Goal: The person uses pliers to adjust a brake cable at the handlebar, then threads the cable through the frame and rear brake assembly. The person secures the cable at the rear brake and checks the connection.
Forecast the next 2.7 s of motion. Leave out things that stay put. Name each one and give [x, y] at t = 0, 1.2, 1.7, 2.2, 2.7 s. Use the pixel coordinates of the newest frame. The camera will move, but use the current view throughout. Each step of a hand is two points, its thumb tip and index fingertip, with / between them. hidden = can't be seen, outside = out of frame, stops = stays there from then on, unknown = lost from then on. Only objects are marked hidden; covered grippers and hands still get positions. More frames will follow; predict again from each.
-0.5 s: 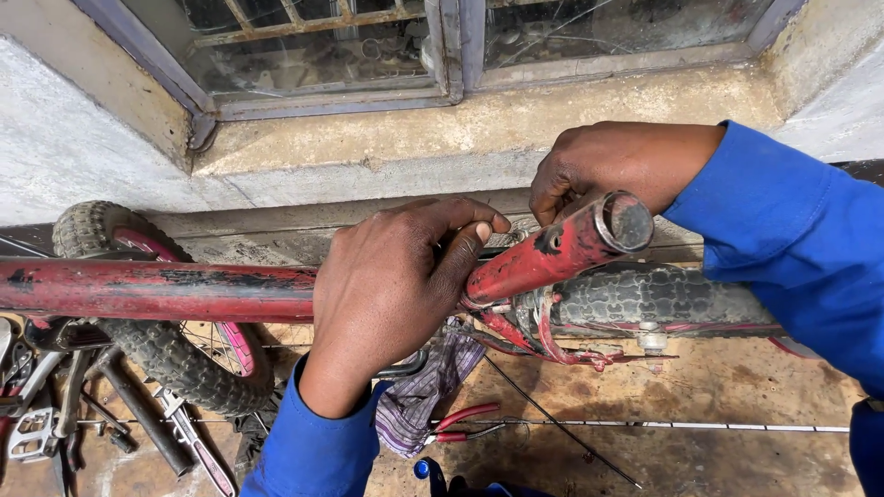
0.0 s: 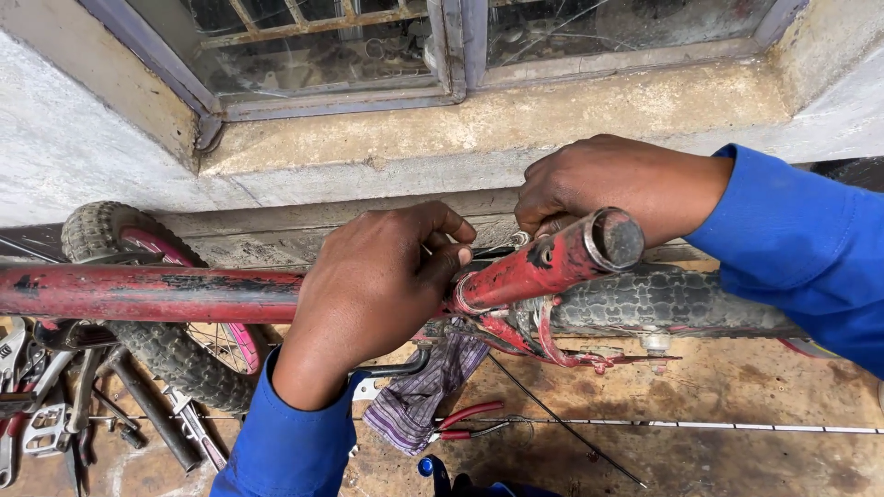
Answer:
black brake cable: [492, 251] [501, 229] [508, 225] [480, 229] [498, 229]
left hand: [457, 252]/[464, 251] [477, 230]/[442, 252] [473, 224]/[474, 240] [441, 234]/[402, 268] [450, 225]/[444, 232]
right hand: [533, 261]/[571, 238] [538, 250]/[560, 242] [544, 239]/[557, 240] [544, 239]/[544, 238] [544, 254]/[563, 237]

